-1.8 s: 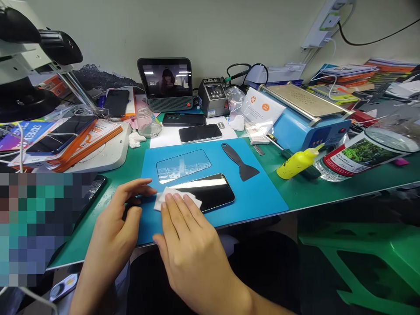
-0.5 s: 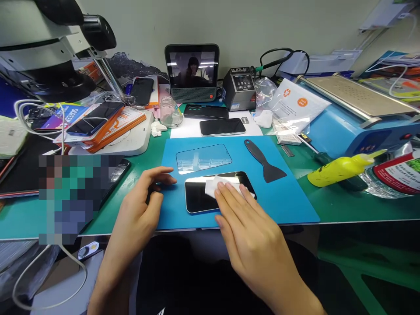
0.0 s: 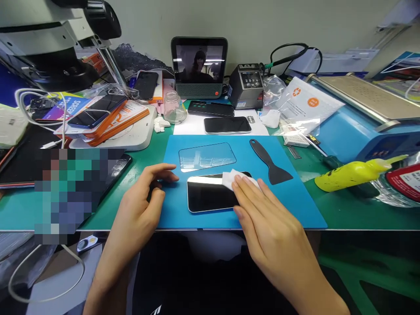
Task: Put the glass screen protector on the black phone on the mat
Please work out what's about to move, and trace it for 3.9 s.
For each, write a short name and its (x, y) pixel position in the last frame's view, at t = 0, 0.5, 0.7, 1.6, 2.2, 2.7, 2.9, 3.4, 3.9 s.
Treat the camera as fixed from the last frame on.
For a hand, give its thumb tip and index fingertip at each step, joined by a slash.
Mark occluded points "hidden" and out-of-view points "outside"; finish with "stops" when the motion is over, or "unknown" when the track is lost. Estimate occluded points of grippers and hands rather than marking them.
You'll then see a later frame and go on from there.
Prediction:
white cleaning wipe: (238, 180) (240, 173) (245, 188) (226, 184) (219, 207) (206, 205) (198, 184) (202, 182) (227, 191)
right hand: (240, 209)/(233, 183) (242, 199)/(235, 175) (250, 221)/(242, 190) (222, 214)/(216, 186) (208, 238)/(203, 205) (188, 242)/(191, 205) (180, 221)/(186, 187) (181, 216)/(189, 185) (215, 221)/(215, 194)

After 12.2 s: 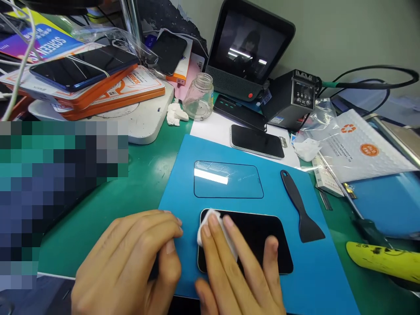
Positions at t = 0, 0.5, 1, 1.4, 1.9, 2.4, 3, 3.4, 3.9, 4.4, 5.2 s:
white cleaning wipe: (214, 229) (226, 256) (269, 283) outside (331, 243) (266, 141) (262, 139) stops
yellow squeeze bottle: (388, 262) (388, 262) (388, 262) (388, 262) (388, 262) (388, 262) (388, 262) (388, 262) (388, 262) (388, 262) (393, 280)
left hand: (161, 233)/(180, 233) (169, 230)/(184, 233) (196, 280)/(209, 268) (329, 300)/(345, 298) (380, 244)/(328, 229) (273, 135)/(268, 121) (234, 208)/(230, 203) (235, 267)/(240, 236) (230, 279)/(246, 231) (227, 269)/(238, 229) (229, 276)/(237, 233)
right hand: (206, 263)/(198, 227) (235, 280)/(213, 268) unknown

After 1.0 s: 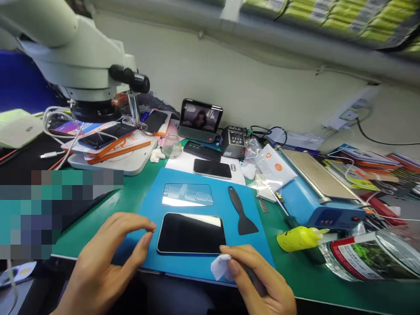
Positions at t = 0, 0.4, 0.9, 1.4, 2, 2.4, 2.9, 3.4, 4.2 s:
white cleaning wipe: (200, 248) (221, 255) (227, 213) (214, 166) stops
yellow squeeze bottle: (299, 239) (299, 239) (299, 239) (299, 239) (299, 239) (299, 239) (299, 239) (299, 239) (288, 245)
left hand: (149, 233)/(157, 227) (219, 240)/(226, 236) (231, 202)/(222, 204) (215, 162)/(213, 154) (178, 201)/(181, 202) (179, 239)/(182, 218) (179, 254)/(186, 215) (178, 249)/(183, 216) (177, 249)/(184, 220)

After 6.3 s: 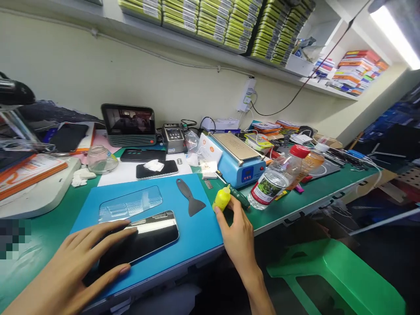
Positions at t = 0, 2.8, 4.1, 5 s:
glass screen protector: (131, 205) outside (144, 231) (137, 228)
right hand: (218, 206)/(224, 195) (188, 304)/(180, 250) (159, 239)/(151, 207) (158, 236)/(149, 199)

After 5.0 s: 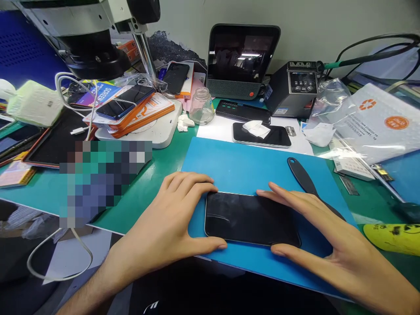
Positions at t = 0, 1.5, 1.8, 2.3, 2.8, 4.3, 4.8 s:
left hand: (223, 238)/(215, 193) (227, 246)/(214, 189) (228, 246)/(214, 191) (219, 238)/(213, 196) (218, 236)/(214, 195) stops
right hand: (273, 241)/(270, 186) (274, 237)/(269, 187) (273, 240)/(268, 190) (272, 245)/(267, 192) (271, 249)/(266, 192) (273, 253)/(268, 194) (273, 257)/(268, 195)

